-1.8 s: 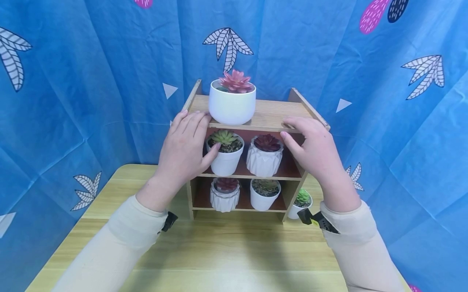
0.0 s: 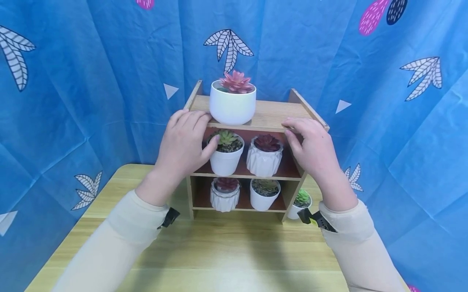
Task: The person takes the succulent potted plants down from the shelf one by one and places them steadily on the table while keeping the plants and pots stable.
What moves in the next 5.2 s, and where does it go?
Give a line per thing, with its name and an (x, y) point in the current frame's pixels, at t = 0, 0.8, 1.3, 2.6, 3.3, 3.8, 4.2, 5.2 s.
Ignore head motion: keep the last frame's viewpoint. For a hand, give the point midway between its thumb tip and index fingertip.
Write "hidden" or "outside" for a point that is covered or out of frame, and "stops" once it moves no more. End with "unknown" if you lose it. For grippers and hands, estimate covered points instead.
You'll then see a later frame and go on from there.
left hand: (211, 127) (210, 123) (209, 120) (218, 94) (222, 92) (223, 93) (224, 94) (219, 97)

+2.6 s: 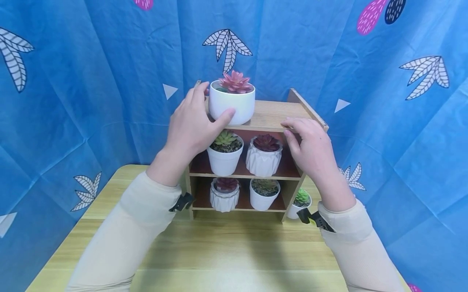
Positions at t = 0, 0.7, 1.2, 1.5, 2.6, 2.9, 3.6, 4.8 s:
pink succulent in round white pot: (232, 101) (233, 101) (231, 101) (232, 101) (228, 105) (226, 106) (221, 110) (201, 121)
left hand: (217, 94) (221, 92) (222, 94) (223, 94) (218, 97) (215, 98) (211, 101) (191, 115)

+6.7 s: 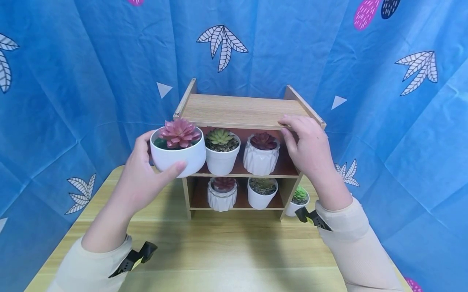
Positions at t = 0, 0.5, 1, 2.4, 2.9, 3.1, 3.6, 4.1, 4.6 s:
pink succulent in round white pot: (178, 150) (174, 160) (170, 167) (162, 183) (161, 184) (159, 184) (162, 187) (166, 190) (168, 191)
left hand: (168, 145) (163, 156) (158, 163) (152, 182) (152, 184) (151, 184) (153, 187) (158, 190) (161, 191)

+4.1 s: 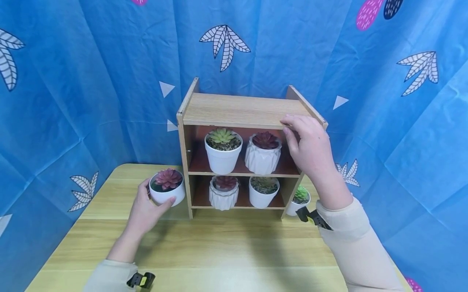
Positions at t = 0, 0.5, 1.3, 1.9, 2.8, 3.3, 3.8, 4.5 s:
pink succulent in round white pot: (167, 188) (170, 189) (172, 193) (174, 196) (176, 199) stops
left hand: (160, 188) (163, 190) (165, 193) (166, 195) (168, 198) (167, 199) stops

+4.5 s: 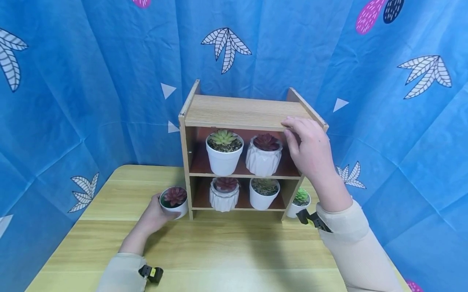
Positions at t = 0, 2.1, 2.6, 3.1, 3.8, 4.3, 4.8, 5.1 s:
left hand: (168, 204) (165, 193) (166, 185) (168, 180) (170, 171) (173, 163) (179, 157) (182, 151)

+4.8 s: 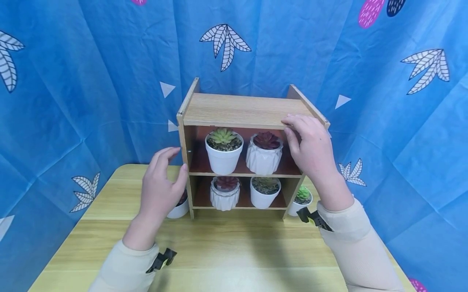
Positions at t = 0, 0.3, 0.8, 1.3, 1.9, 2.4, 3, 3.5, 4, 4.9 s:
left hand: (178, 157) (181, 151) (187, 144) (194, 137) (200, 126) (208, 121) (218, 118) stops

